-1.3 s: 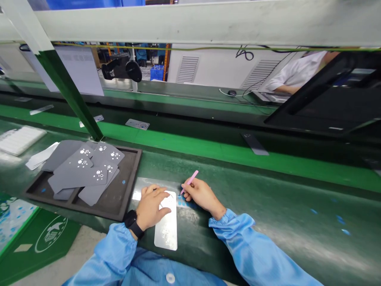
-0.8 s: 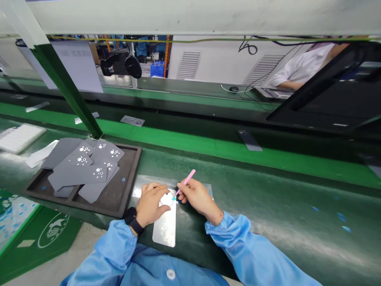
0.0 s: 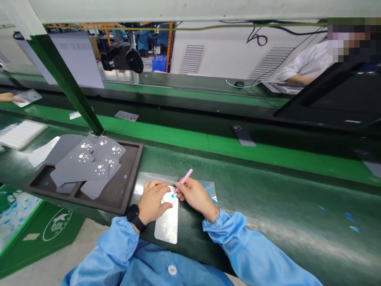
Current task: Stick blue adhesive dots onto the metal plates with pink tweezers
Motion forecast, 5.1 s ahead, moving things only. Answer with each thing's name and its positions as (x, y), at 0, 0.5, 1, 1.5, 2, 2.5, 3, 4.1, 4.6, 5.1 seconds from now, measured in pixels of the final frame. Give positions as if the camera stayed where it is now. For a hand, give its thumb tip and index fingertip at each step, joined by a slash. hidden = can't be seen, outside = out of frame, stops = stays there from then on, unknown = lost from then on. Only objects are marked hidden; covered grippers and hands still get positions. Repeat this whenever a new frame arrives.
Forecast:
pink tweezers: (184, 180) (184, 179) (189, 189) (187, 195) (188, 198) (188, 199) (175, 182) (188, 130) (199, 137) (209, 183)
silver and grey metal plate: (167, 216) (168, 216) (168, 215) (171, 214) (173, 211) (173, 212) (175, 217) (153, 125) stops
silver and grey metal plate: (243, 134) (243, 134) (243, 134) (243, 134) (243, 134) (243, 134) (243, 134) (195, 121) (182, 138) (172, 220)
left hand: (171, 206)/(172, 193) (171, 206)/(173, 200) (170, 205)/(174, 201) (169, 204)/(173, 200) (169, 204)/(173, 200) (169, 203)/(173, 200) (169, 203)/(165, 192) (157, 193)/(159, 185) (154, 181)/(148, 172) (161, 204)/(163, 183)
right hand: (176, 183)/(177, 187) (175, 184)/(177, 188) (178, 190)/(177, 196) (177, 194)/(174, 199) (178, 195)/(176, 200) (179, 195)/(178, 201) (175, 195)/(175, 191) (185, 132)/(189, 131) (190, 148)/(184, 150) (201, 180)/(197, 186)

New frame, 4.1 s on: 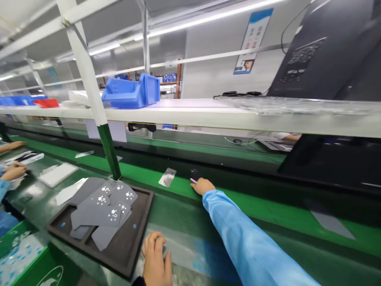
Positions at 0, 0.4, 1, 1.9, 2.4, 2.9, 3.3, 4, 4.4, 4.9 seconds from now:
pink tweezers: (194, 181) (203, 190) (217, 243) (203, 243) (199, 238) (193, 234) (192, 234) (193, 235) (202, 250) (200, 259)
silver and grey metal plate: (196, 176) (185, 189) (177, 266) (179, 267) (177, 267) (177, 268) (177, 269) (178, 271) (178, 273) (178, 275)
blue adhesive dot: hidden hidden hidden (188, 239) (183, 232) (179, 233) (180, 233) (182, 232) (183, 235) (183, 237)
left hand: (163, 253)/(166, 242) (161, 234)/(156, 222) (168, 268)/(170, 238) (174, 277)/(179, 259) (174, 277)/(179, 262) (175, 278)/(178, 263) (175, 278)/(178, 263) (176, 278)/(184, 264) (180, 280)/(184, 266) (181, 280)/(184, 266)
right hand: (191, 183)/(195, 183) (196, 200)/(191, 201) (208, 237)/(206, 246) (194, 245)/(196, 249) (189, 237)/(193, 245) (185, 237)/(187, 242) (184, 237)/(186, 242) (183, 238)/(186, 242) (188, 251)/(189, 256) (186, 253)/(186, 263)

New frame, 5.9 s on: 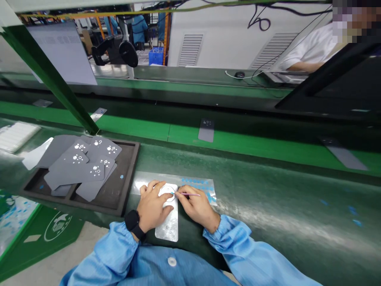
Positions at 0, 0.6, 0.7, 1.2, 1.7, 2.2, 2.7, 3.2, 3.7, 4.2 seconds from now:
pink tweezers: (188, 194) (174, 177) (174, 160) (187, 124) (191, 154) (158, 127) (210, 168) (197, 166) stops
silver and grey metal plate: (167, 213) (169, 214) (169, 192) (156, 131) (156, 131) (152, 131) (149, 128) stops
silver and grey metal plate: (206, 130) (206, 130) (206, 130) (192, 121) (171, 168) (155, 250) (170, 223) (173, 217) stops
blue adhesive dot: (173, 195) (172, 187) (172, 185) (152, 124) stops
left hand: (170, 207)/(172, 197) (168, 203)/(164, 190) (164, 196)/(157, 187) (156, 192)/(156, 183) (154, 180)/(146, 171) (147, 202)/(134, 180) (163, 199)/(156, 177) (165, 201)/(165, 182) (168, 204)/(171, 190) (173, 207)/(171, 191)
right hand: (177, 192)/(177, 198) (174, 190)/(172, 186) (170, 169)/(168, 166) (184, 133)/(186, 131) (184, 166)/(177, 165) (152, 129)/(153, 134) (201, 162)/(197, 171) (183, 170)/(187, 173) (185, 170)/(186, 173) (184, 169)/(189, 175)

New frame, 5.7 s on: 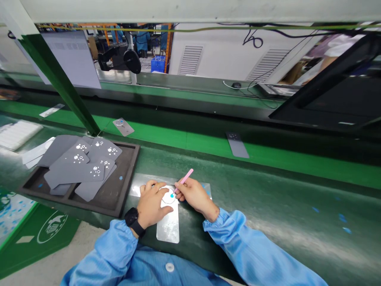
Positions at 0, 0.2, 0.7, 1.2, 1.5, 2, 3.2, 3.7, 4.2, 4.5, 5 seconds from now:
pink tweezers: (185, 180) (184, 179) (184, 180) (189, 183) (188, 189) (187, 192) (174, 147) (181, 137) (200, 184) (204, 178) (195, 176)
silver and grey metal plate: (168, 214) (168, 214) (169, 214) (171, 215) (170, 213) (171, 211) (167, 175) (151, 126) stops
silver and grey metal plate: (237, 145) (237, 145) (237, 145) (237, 145) (237, 145) (237, 145) (237, 145) (185, 129) (170, 204) (173, 213) (169, 213)
blue adhesive dot: (172, 195) (172, 195) (173, 195) (173, 195) (172, 196) hidden (169, 161) hidden hidden hidden hidden
left hand: (171, 210)/(170, 192) (171, 210)/(170, 192) (171, 210)/(172, 198) (170, 208)/(173, 200) (170, 208)/(173, 200) (170, 208)/(173, 199) (163, 202)/(158, 192) (156, 199)/(155, 190) (156, 186)/(147, 169) (167, 206)/(171, 187) (169, 210)/(171, 191)
right hand: (174, 183)/(175, 188) (174, 184)/(175, 188) (174, 184)/(175, 189) (176, 186)/(177, 190) (175, 191)/(177, 198) (175, 192)/(175, 199) (170, 154)/(170, 151) (187, 139)/(188, 139) (182, 194)/(182, 192) (193, 177)/(191, 183) (184, 178)/(186, 182)

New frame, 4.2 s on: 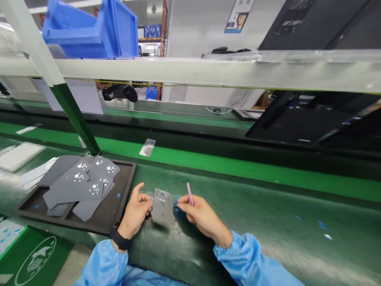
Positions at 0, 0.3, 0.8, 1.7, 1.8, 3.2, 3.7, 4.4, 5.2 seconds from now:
pink tweezers: (190, 196) (194, 191) (187, 190) (184, 192) (177, 193) (171, 191) (170, 190) (170, 191) (175, 199)
silver and grey metal plate: (163, 208) (167, 221) (164, 222) stops
blue adhesive dot: hidden hidden hidden (172, 207) (165, 211) (163, 209) (163, 210) (163, 209) hidden
left hand: (152, 201)/(143, 185) (163, 223)/(166, 203) (165, 227)/(166, 207) (166, 229)/(164, 208) (166, 229)/(162, 210) (167, 234)/(160, 220) (167, 232)/(160, 220) (166, 231)/(164, 215) (166, 228)/(166, 213)
right hand: (175, 207)/(175, 206) (185, 190)/(183, 197) (178, 193)/(180, 197) (173, 193)/(176, 200) (166, 196)/(170, 201) (163, 196)/(165, 200) (163, 197)/(165, 201) (163, 198)/(165, 201) (165, 203)/(166, 209)

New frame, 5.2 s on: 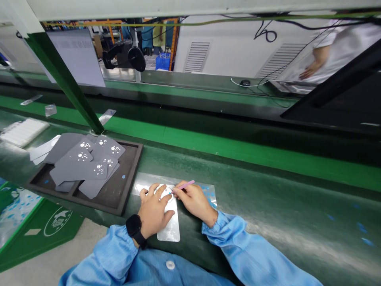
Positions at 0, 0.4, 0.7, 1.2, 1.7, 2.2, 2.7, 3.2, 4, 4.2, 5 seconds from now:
pink tweezers: (184, 185) (183, 187) (183, 189) (187, 187) (173, 178) (190, 131) (230, 172) (202, 181) (197, 180) (199, 181) (187, 186)
silver and grey metal plate: (168, 214) (168, 213) (169, 213) (168, 213) (164, 216) (183, 124) (183, 120) stops
silver and grey metal plate: (80, 171) (80, 171) (80, 171) (80, 171) (80, 171) (81, 171) (93, 169) (170, 224) (166, 223) stops
blue adhesive dot: hidden hidden hidden hidden hidden hidden hidden hidden (184, 195) (184, 197) (174, 203)
left hand: (172, 211)/(173, 198) (172, 212)/(173, 197) (172, 211)/(172, 197) (171, 212)/(170, 197) (171, 214)/(164, 198) (95, 179)/(97, 162) (104, 171)/(108, 169) (180, 207)/(178, 188) (172, 215)/(172, 199) stops
right hand: (173, 188)/(174, 195) (173, 190)/(172, 195) (173, 190)/(171, 196) (177, 188)/(175, 193) (169, 188)/(169, 184) (181, 139)/(184, 136) (217, 168)/(214, 172) (189, 183)/(191, 187) (186, 182)/(188, 187) (185, 181)/(189, 188) (177, 188)/(178, 194)

